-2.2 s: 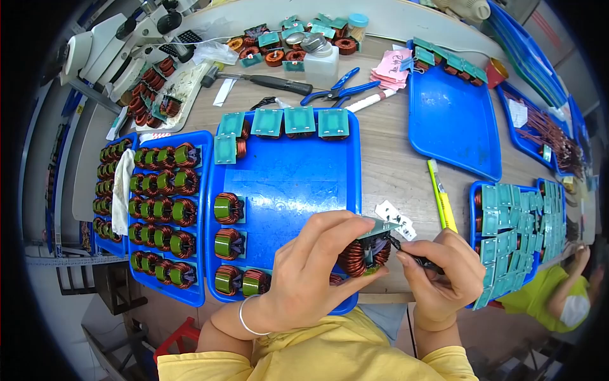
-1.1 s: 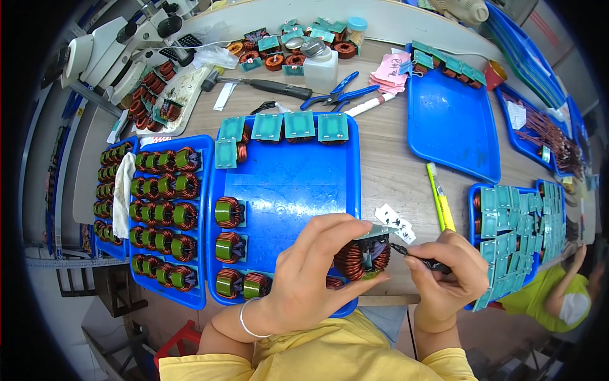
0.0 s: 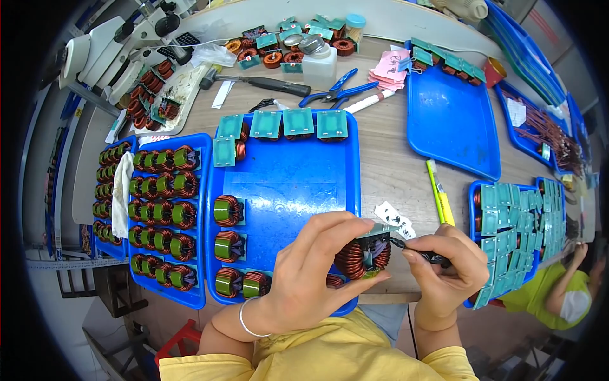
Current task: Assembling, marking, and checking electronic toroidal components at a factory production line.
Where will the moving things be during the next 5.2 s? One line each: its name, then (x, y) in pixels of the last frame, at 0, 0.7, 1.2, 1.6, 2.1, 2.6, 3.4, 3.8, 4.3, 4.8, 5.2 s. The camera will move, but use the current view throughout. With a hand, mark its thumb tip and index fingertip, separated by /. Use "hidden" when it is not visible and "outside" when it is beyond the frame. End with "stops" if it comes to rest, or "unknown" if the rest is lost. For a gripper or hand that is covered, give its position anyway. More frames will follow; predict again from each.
copper toroidal coil on green board: (364, 253) (365, 253) (366, 254) (367, 252) (367, 253) (367, 254) (372, 264) (380, 265) (387, 276) (386, 276) (368, 273)
black pointed tweezers: (423, 254) (426, 254) (421, 254) (419, 252) (419, 254) (416, 262) (437, 219) (441, 224) (447, 213) (440, 202) (426, 194)
right hand: (400, 253)/(415, 244) (401, 255)/(416, 246) (398, 250)/(410, 240) (402, 248)/(412, 242) (399, 249)/(410, 240) (388, 258)/(400, 246) (378, 301)/(431, 203) (375, 301)/(434, 212) (455, 236)/(450, 195) (450, 222)/(454, 193) (430, 212)/(440, 193)

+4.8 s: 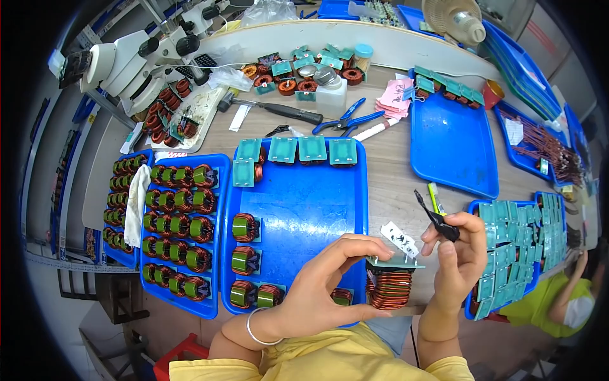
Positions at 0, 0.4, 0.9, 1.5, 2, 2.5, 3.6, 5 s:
copper toroidal coil on green board: (390, 284) (373, 280) (381, 281) (385, 282) (387, 282) (390, 288) (393, 294) (298, 239)
black pointed tweezers: (437, 219) (424, 214) (423, 197) (426, 195) (420, 203) (427, 200) (431, 204) (422, 192)
left hand: (382, 318)/(388, 255) (381, 315)/(379, 238) (383, 316)/(383, 244) (381, 317)/(376, 251) (383, 318)/(386, 239) (380, 319)/(389, 253) (380, 321)/(394, 261) (305, 262)/(286, 223)
right hand: (446, 236)/(449, 211) (428, 229)/(437, 212) (438, 212)/(442, 197) (440, 204)/(445, 186) (432, 213)/(435, 203) (437, 210)/(443, 192) (442, 209)/(436, 195) (422, 193)/(422, 182)

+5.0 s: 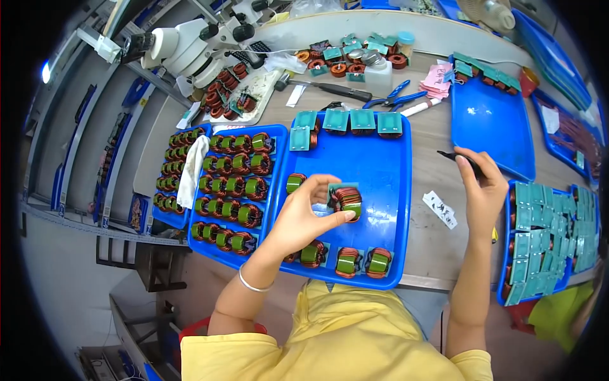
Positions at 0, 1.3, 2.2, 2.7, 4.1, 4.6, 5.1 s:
copper toroidal coil on green board: (346, 202) hidden (324, 223) stops
copper toroidal coil on green board: (303, 139) (303, 139) (283, 129) (269, 122) (424, 193) (414, 191) (420, 206)
black pointed tweezers: (460, 159) (427, 182) (439, 150) (438, 146) (444, 156) (450, 159) (443, 161)
left hand: (351, 216)/(337, 180) (421, 87)/(447, 108) (311, 140)/(290, 118) (251, 115)/(264, 114) (429, 222)/(429, 168) (424, 227)/(414, 160) (425, 245)/(426, 171)
right hand: (460, 160)/(460, 149) (414, 179)/(419, 142) (439, 153)/(442, 145) (450, 148)/(447, 140) (442, 158)/(445, 155) (447, 159)/(450, 157) (443, 162)/(443, 154)

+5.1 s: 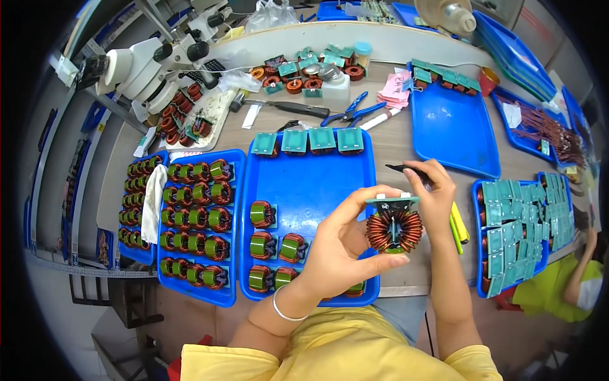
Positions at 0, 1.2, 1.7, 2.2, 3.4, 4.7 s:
copper toroidal coil on green board: (394, 227) (392, 231) (405, 243) (403, 250) (407, 250) hidden
black pointed tweezers: (408, 170) (410, 171) (410, 172) (411, 173) (415, 172) (421, 180)
left hand: (403, 263)/(396, 190) (413, 256)/(393, 196) (411, 279)/(399, 203) (405, 288)/(406, 213) (406, 288)/(410, 209) (368, 307)/(356, 288)

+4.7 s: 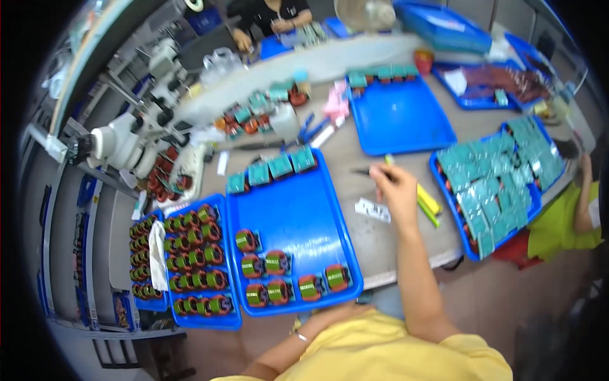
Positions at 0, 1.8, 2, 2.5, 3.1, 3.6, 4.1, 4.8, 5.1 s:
copper toroidal coil on green board: hidden (329, 242) (326, 233) (334, 226) (341, 230) (344, 237) stops
black pointed tweezers: (372, 173) (368, 161) (366, 164) (362, 153) (362, 178) (381, 181) (373, 179) (367, 178) (358, 171)
left hand: (374, 307)/(360, 293) (356, 271)/(330, 215) (350, 258)/(324, 204) (354, 255)/(325, 199) (355, 262)/(333, 202) (353, 271)/(335, 209) (356, 269)/(336, 212) (359, 264)/(337, 210) (362, 265)/(329, 212)
right hand: (374, 171)/(373, 169) (372, 164)/(368, 158) (375, 167)/(368, 157) (370, 168)/(362, 142) (355, 254)/(363, 175) (390, 184)/(387, 176) (380, 181)/(377, 174) (374, 180)/(367, 171) (359, 213)/(362, 167)

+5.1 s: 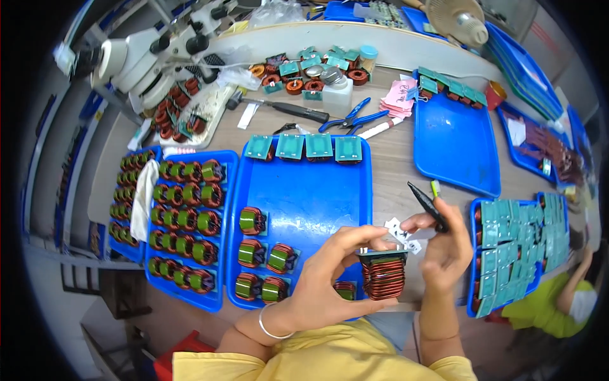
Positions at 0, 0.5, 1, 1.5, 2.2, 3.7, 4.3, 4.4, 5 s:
copper toroidal coil on green board: (383, 273) (395, 284) (395, 281) (385, 265) (382, 269) (383, 259) (395, 264) (396, 263) (399, 268)
black pointed tweezers: (427, 205) (445, 233) (446, 231) (459, 199) (441, 222) (425, 210) (468, 226) (470, 227) (473, 231)
left hand: (392, 305)/(382, 241) (388, 324)/(396, 247) (396, 319)/(392, 248) (390, 300)/(385, 231) (386, 304)/(384, 235) (386, 296)/(381, 225) (381, 292)/(378, 235) (383, 293)/(378, 235) (388, 298)/(388, 227)
right hand: (413, 254)/(431, 200) (421, 290)/(452, 224) (413, 277)/(451, 226) (445, 247)/(465, 186) (381, 303)/(444, 221) (377, 298)/(431, 207) (387, 297)/(477, 222) (386, 300)/(477, 221) (383, 314)/(481, 223)

